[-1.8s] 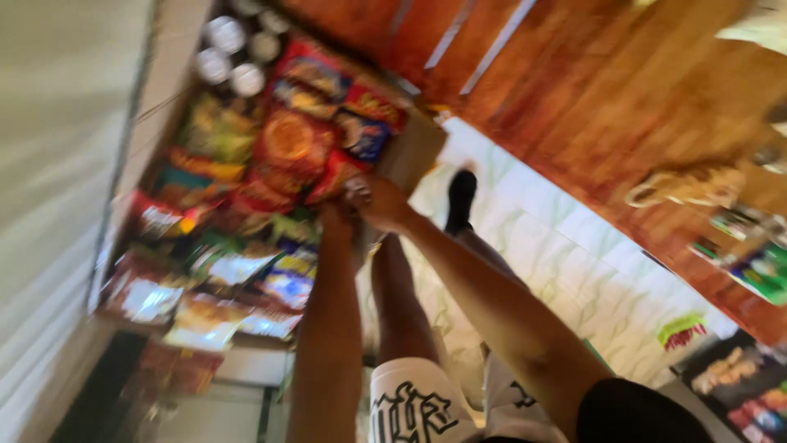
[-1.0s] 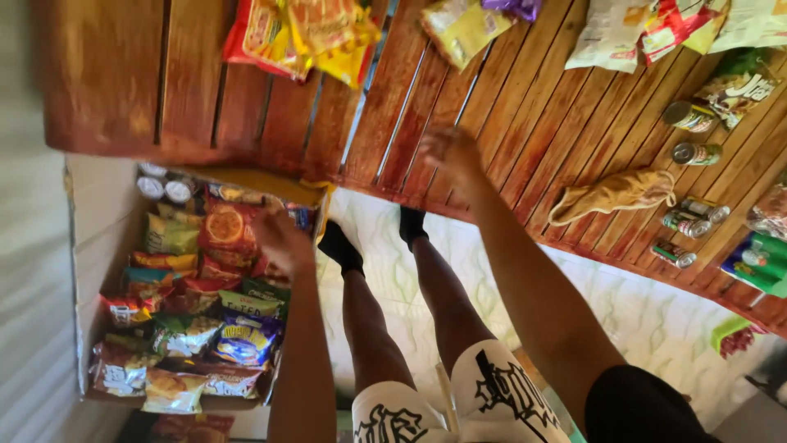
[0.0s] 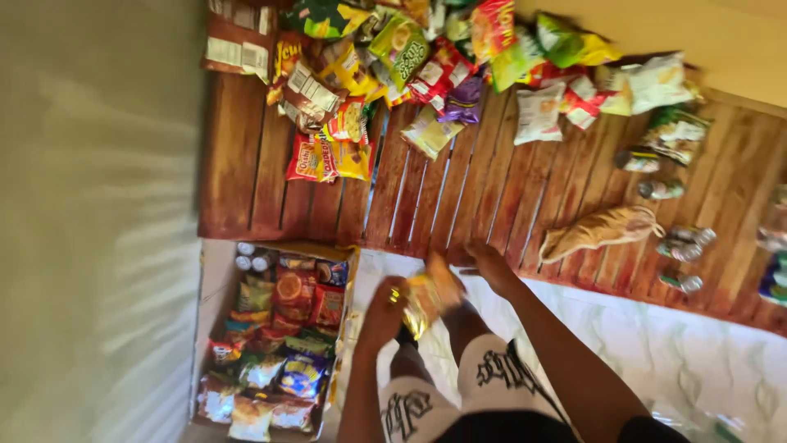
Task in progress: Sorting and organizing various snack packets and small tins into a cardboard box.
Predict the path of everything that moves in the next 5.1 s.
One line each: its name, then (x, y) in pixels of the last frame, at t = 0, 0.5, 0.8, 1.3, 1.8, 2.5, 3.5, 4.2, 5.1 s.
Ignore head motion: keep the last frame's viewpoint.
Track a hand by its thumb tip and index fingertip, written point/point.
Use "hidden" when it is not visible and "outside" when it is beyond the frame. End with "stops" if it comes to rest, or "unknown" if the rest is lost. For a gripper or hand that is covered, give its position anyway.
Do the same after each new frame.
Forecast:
yellow-orange Crispy Patata packet: (427, 295) (406, 395) outside outside outside outside outside outside outside
left hand: (405, 299)/(404, 284) (366, 395)/(365, 379) outside outside outside outside outside outside outside
right hand: (467, 242)/(458, 241) (442, 373)/(434, 365) outside outside outside outside outside outside outside

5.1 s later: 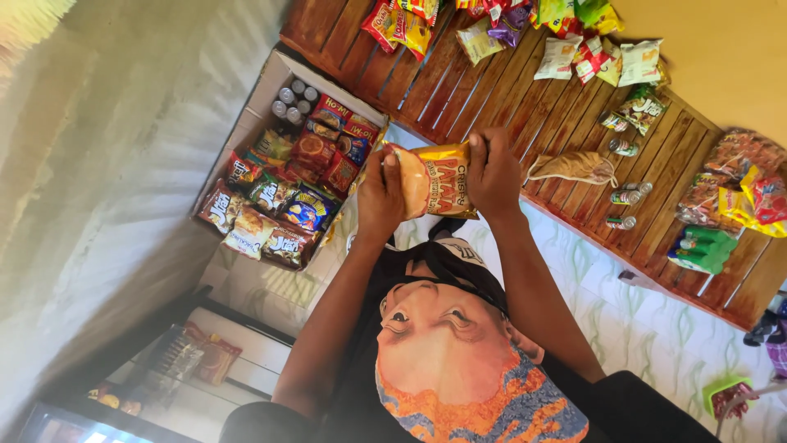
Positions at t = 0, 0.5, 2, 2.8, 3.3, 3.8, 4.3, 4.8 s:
yellow-orange Crispy Patata packet: (433, 181) (434, 197) (411, 171) (415, 168) (427, 171) (431, 205) (430, 205) (432, 215)
left hand: (392, 157)/(393, 153) (386, 167)/(400, 166) (362, 161)/(381, 173) (358, 159)/(388, 162) (428, 209)/(389, 148) (420, 205)/(433, 203) (419, 203)/(426, 195) (430, 217)/(436, 203)
right hand: (474, 136)/(481, 138) (461, 158)/(463, 159) (443, 173)/(451, 199) (453, 189)/(471, 211) (449, 169)/(455, 187) (471, 142)/(462, 135) (451, 167)/(454, 162) (429, 169)/(433, 168)

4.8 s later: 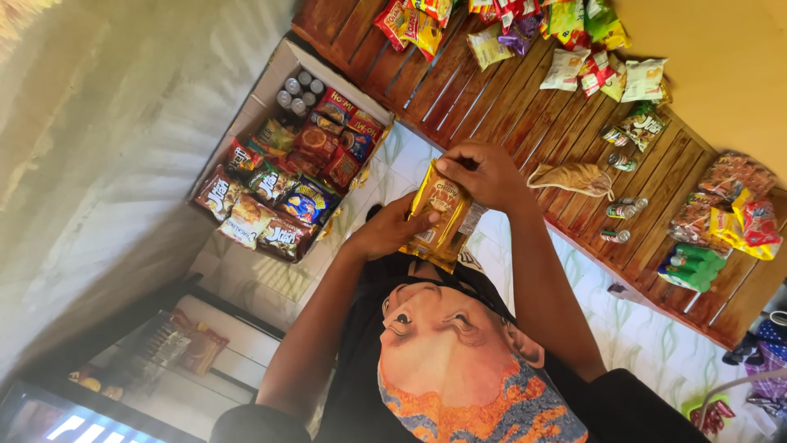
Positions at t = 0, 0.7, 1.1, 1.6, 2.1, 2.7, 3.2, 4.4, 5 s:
yellow-orange Crispy Patata packet: (439, 214) (429, 202) (425, 197) (422, 191) (411, 197) (440, 188) (435, 187) (441, 173) (497, 231)
left hand: (437, 216)/(443, 203) (428, 209)/(430, 182) (418, 203)/(419, 176) (419, 202)/(413, 172) (380, 162)/(380, 142) (404, 154)/(406, 159) (388, 156)/(401, 166) (398, 175)/(439, 171) (482, 239)/(483, 215)
right hand: (440, 168)/(443, 167) (463, 169)/(462, 165) (463, 154)/(465, 149) (464, 154)/(453, 154) (450, 205)/(440, 189) (484, 156)/(479, 169) (491, 147)/(478, 164) (428, 217)/(430, 206) (483, 187)/(486, 185)

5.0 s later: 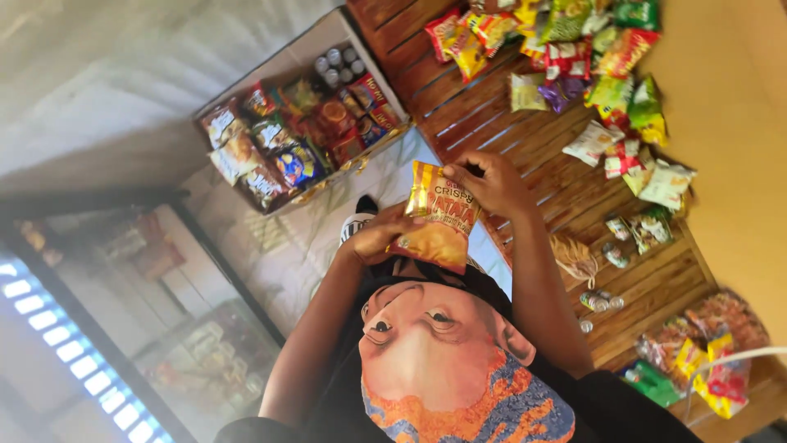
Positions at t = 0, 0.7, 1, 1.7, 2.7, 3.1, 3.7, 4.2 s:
yellow-orange Crispy Patata packet: (439, 217) (433, 189) (408, 192) (355, 115) (359, 114) (352, 118) (355, 104) (355, 104)
left hand: (423, 220)/(437, 203) (406, 203)/(411, 188) (375, 190)/(379, 185) (332, 108)/(324, 104) (349, 113)/(346, 108) (360, 135)/(361, 127) (343, 152)/(343, 147) (399, 141)/(398, 140)
right hand: (446, 173)/(452, 176) (464, 148)/(464, 156) (441, 169)/(439, 166) (380, 107)/(382, 111) (365, 121)/(368, 105) (362, 125)/(368, 101) (406, 108)/(412, 99) (468, 134)/(472, 128)

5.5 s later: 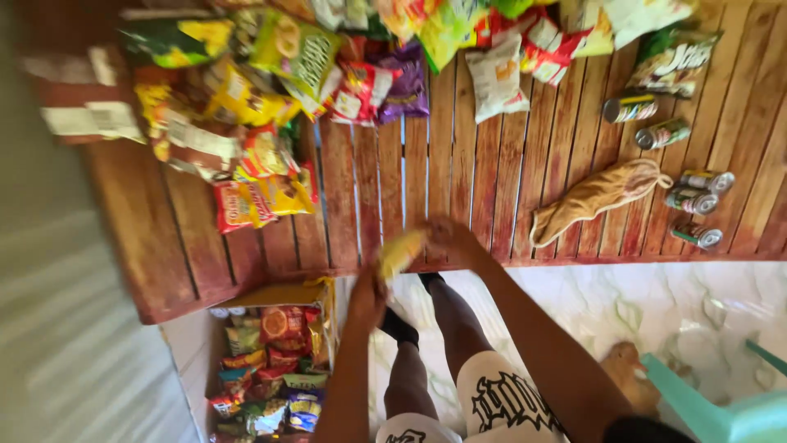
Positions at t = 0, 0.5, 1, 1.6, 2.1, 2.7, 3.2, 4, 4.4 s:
cream Oishi Cracklings packet: (401, 255) (438, 430) outside outside outside outside outside outside outside
left hand: (369, 263)/(376, 272) (400, 414)/(432, 415) outside outside outside outside outside outside outside
right hand: (427, 242)/(424, 226) (458, 397)/(458, 376) outside outside outside outside outside outside outside

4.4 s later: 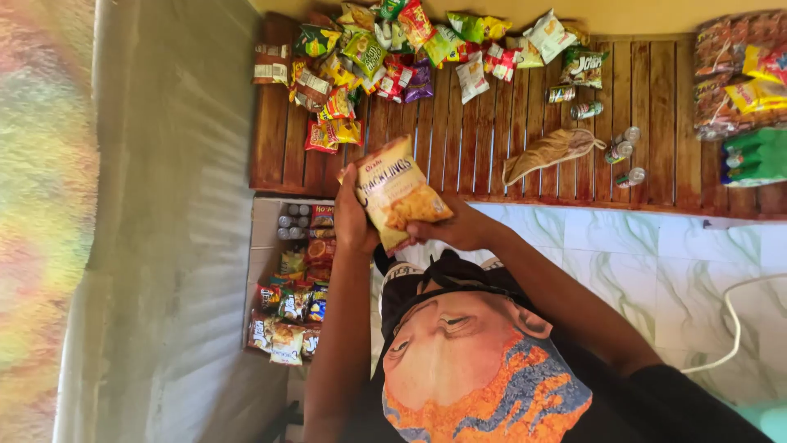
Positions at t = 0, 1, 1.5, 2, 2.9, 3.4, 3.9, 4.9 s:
cream Oishi Cracklings packet: (398, 193) (416, 207) (432, 226) (419, 224) (437, 232) (424, 232) (416, 230) (403, 223)
left hand: (349, 167)/(373, 158) (405, 228)/(398, 212) (412, 234)/(403, 211) (365, 219)/(385, 226) (436, 255)/(427, 231) (424, 262)/(419, 241) (419, 267)/(410, 238) (378, 249)/(368, 230)
right hand: (409, 229)/(402, 224) (443, 174)/(441, 180) (430, 176)/(439, 178) (440, 161)/(442, 191) (406, 173)/(418, 193) (412, 196)/(422, 196) (419, 189)/(427, 190) (422, 198)/(440, 209)

